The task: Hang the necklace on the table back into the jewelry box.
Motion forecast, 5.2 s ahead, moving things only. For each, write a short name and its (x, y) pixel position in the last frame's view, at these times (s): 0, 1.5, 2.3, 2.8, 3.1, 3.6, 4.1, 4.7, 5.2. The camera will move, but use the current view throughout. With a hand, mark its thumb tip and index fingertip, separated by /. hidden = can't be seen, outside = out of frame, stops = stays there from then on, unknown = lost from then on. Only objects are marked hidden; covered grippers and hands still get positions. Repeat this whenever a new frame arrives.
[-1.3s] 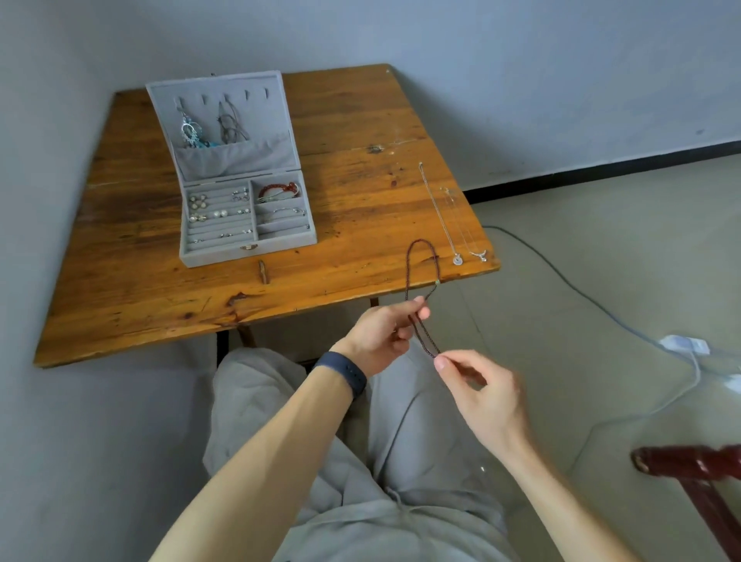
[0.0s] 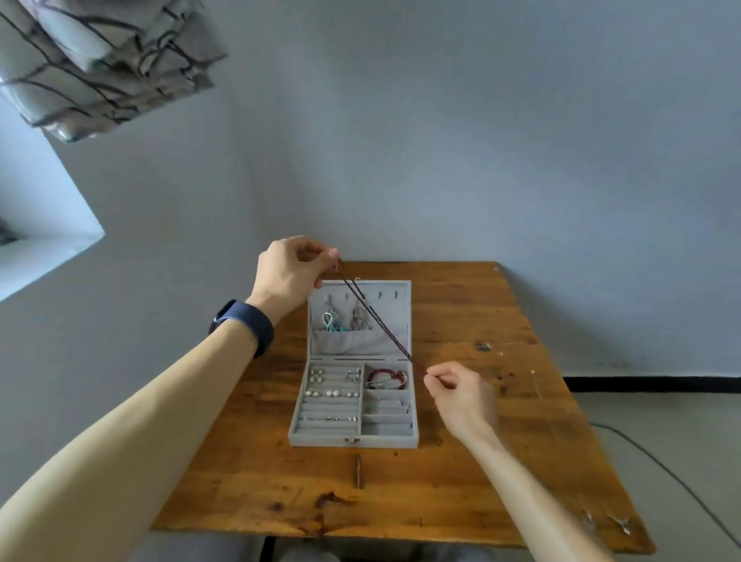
dark red cord necklace: (375, 315) (380, 281) (380, 297) (377, 310) stops
left hand: (336, 247)/(331, 257) (383, 240)/(378, 245) (381, 265)/(377, 268) (376, 293)/(374, 293) (368, 283)/(366, 282) (368, 288)/(367, 284) (365, 298)/(368, 294) (366, 299)/(367, 295) (364, 298)/(366, 271)
right hand: (426, 376)/(424, 375) (388, 302)/(391, 294) (380, 324)/(380, 332) (379, 302)/(383, 296) (387, 297)/(390, 295) (388, 299)/(388, 297) (401, 326)/(401, 312) (395, 326)/(395, 314) (400, 337)/(400, 318)

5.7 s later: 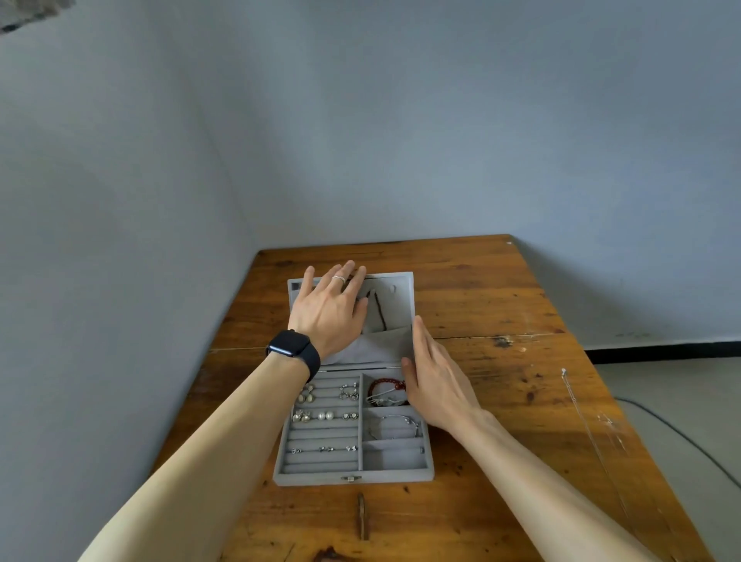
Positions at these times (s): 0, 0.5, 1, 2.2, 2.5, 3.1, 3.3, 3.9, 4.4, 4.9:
silver necklace with round pendant: hidden (607, 469) (607, 469) outside outside outside outside outside outside outside
left hand: (364, 293)/(360, 261) (456, 390)/(454, 345) outside/(521, 490) outside outside outside outside (463, 524)/outside (378, 559)/outside outside
right hand: (405, 357)/(422, 313) (512, 475)/(521, 424) outside outside outside outside outside outside outside outside

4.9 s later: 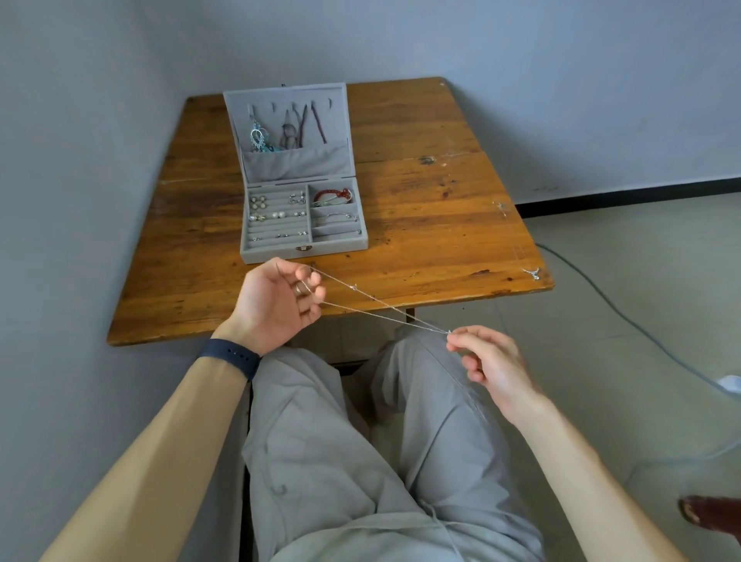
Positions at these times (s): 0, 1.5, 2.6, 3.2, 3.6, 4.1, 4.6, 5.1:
silver necklace with round pendant: (365, 304) (353, 281) (301, 130) (290, 39) (313, 41) (320, 55) (326, 65) (329, 90)
left hand: (303, 273)/(301, 280) (292, 247)/(294, 257) (227, 42)/(242, 66) outside outside outside outside (327, 44)/(328, 52)
right hand: (449, 336)/(448, 340) (433, 310)/(435, 305) (351, 190)/(348, 186) (342, 127)/(341, 125) (339, 131)/(336, 129) (342, 141)/(330, 124) (333, 132)/(352, 117) (338, 140)/(331, 127)

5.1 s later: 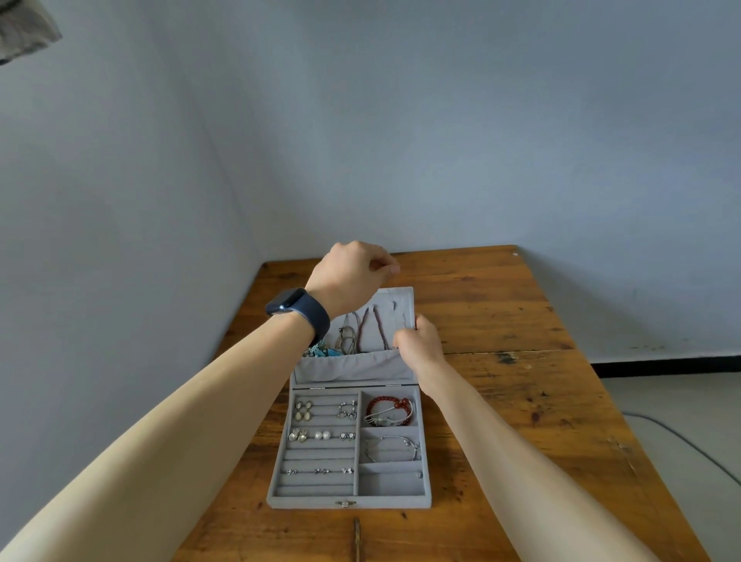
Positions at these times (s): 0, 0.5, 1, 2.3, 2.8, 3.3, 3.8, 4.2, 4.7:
silver necklace with antler-shaped pendant: (637, 484) (637, 484) (637, 484) (637, 484) (637, 484) (637, 484) (637, 484) (637, 497) (663, 534)
left hand: (394, 263)/(395, 267) (390, 290)/(390, 290) (384, 291)/(383, 290) (385, 301)/(379, 295) (389, 314)/(379, 273) (385, 310)/(385, 273) outside/(563, 484) outside/(574, 515) outside/(572, 515)
right hand: (399, 342)/(393, 328) (396, 314)/(416, 287) (407, 299)/(407, 298) (407, 320)/(407, 316) (405, 331)/(403, 323) (420, 344)/(430, 317) outside outside outside

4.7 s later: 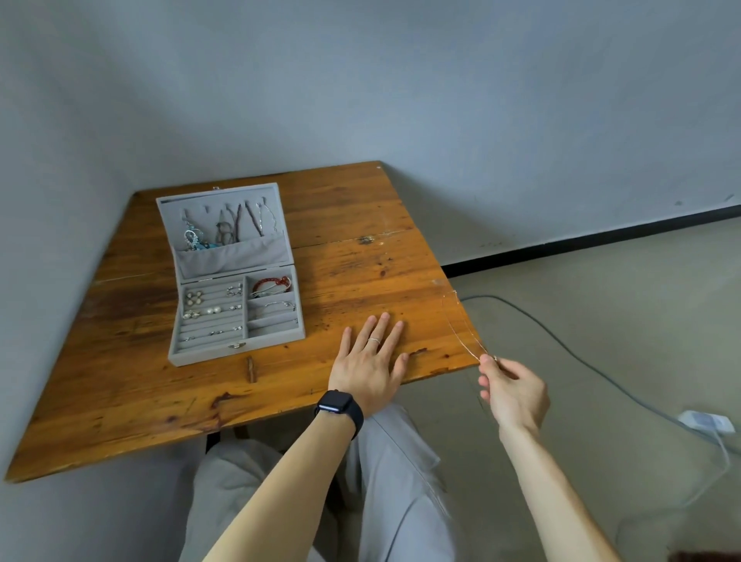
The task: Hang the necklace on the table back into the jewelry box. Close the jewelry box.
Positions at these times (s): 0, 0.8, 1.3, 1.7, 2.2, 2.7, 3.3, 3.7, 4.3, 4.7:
silver necklace with antler-shaped pendant: (463, 331) (465, 307) (395, 257) (387, 222) (383, 215) (373, 211) stops
left hand: (404, 351)/(397, 318) (463, 303)/(461, 314) (387, 243)/(395, 255) (351, 204)/(352, 217) (352, 201)/(358, 208) (338, 203)/(338, 205) (345, 217)/(340, 202) (345, 262)/(342, 232) (220, 299)/(207, 269) (181, 243)/(149, 222)
right hand: (484, 357)/(484, 364) (461, 292)/(468, 317) (400, 250)/(400, 262) (421, 218)/(423, 228) (413, 210)/(416, 215) (398, 204)/(401, 204) (402, 212)/(404, 206) (380, 246)/(378, 234) (309, 311)/(312, 297) (293, 302)/(302, 290)

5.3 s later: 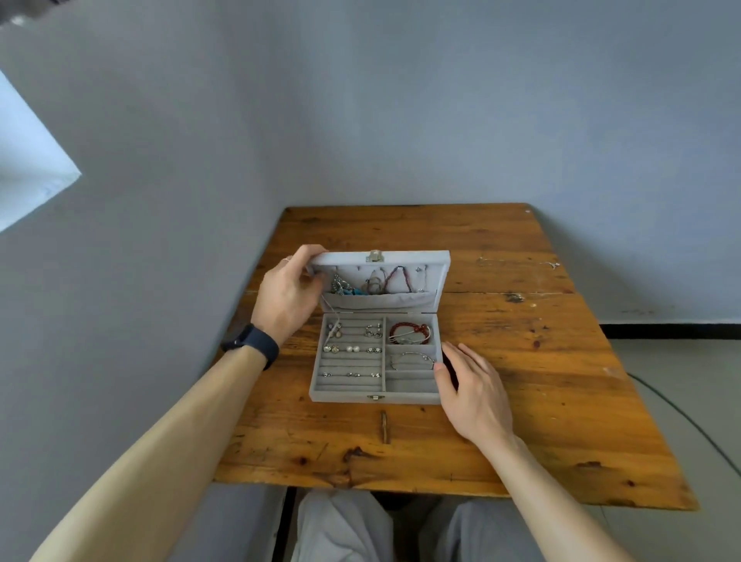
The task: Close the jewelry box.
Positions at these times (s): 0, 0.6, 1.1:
gray jewelry box: (379, 322) (377, 355) (381, 355)
left hand: (323, 273)/(325, 253) (301, 398)/(332, 354) (308, 385)/(338, 343)
right hand: (439, 364)/(445, 347) (454, 372)/(458, 352) (438, 384)/(449, 357)

